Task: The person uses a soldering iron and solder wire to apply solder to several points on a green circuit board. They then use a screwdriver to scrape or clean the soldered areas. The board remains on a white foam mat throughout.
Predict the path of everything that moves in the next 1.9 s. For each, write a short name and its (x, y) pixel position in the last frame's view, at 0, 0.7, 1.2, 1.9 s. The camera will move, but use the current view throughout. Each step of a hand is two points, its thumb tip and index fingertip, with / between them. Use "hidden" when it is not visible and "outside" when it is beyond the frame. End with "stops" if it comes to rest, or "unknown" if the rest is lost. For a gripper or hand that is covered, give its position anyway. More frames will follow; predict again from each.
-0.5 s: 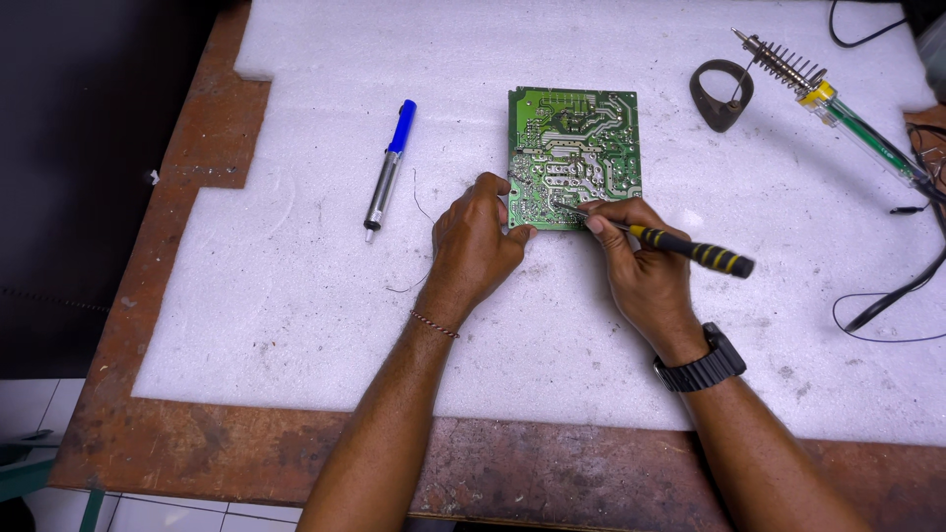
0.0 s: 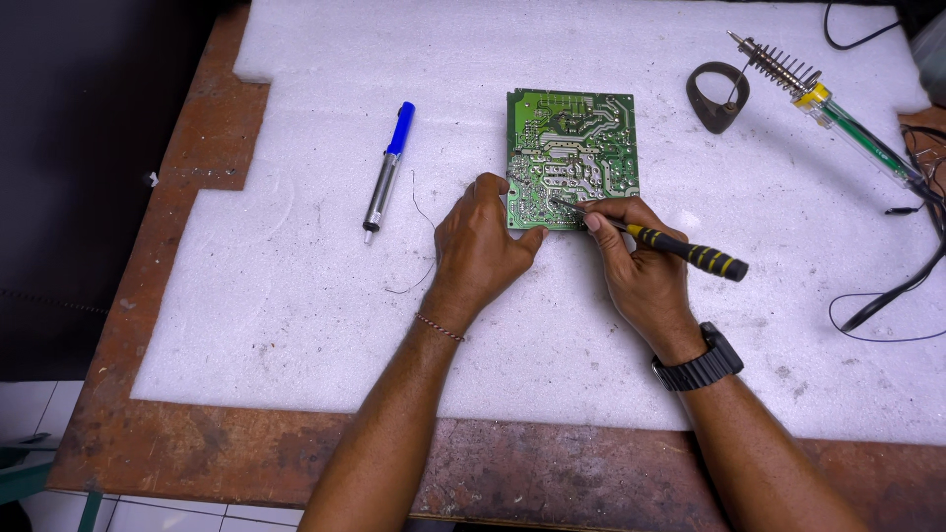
left hand: (536, 231)/(506, 189) (539, 231)/(513, 163) stops
right hand: (593, 211)/(588, 216) (597, 213)/(585, 205) (606, 211)/(591, 201) (581, 226)/(567, 219)

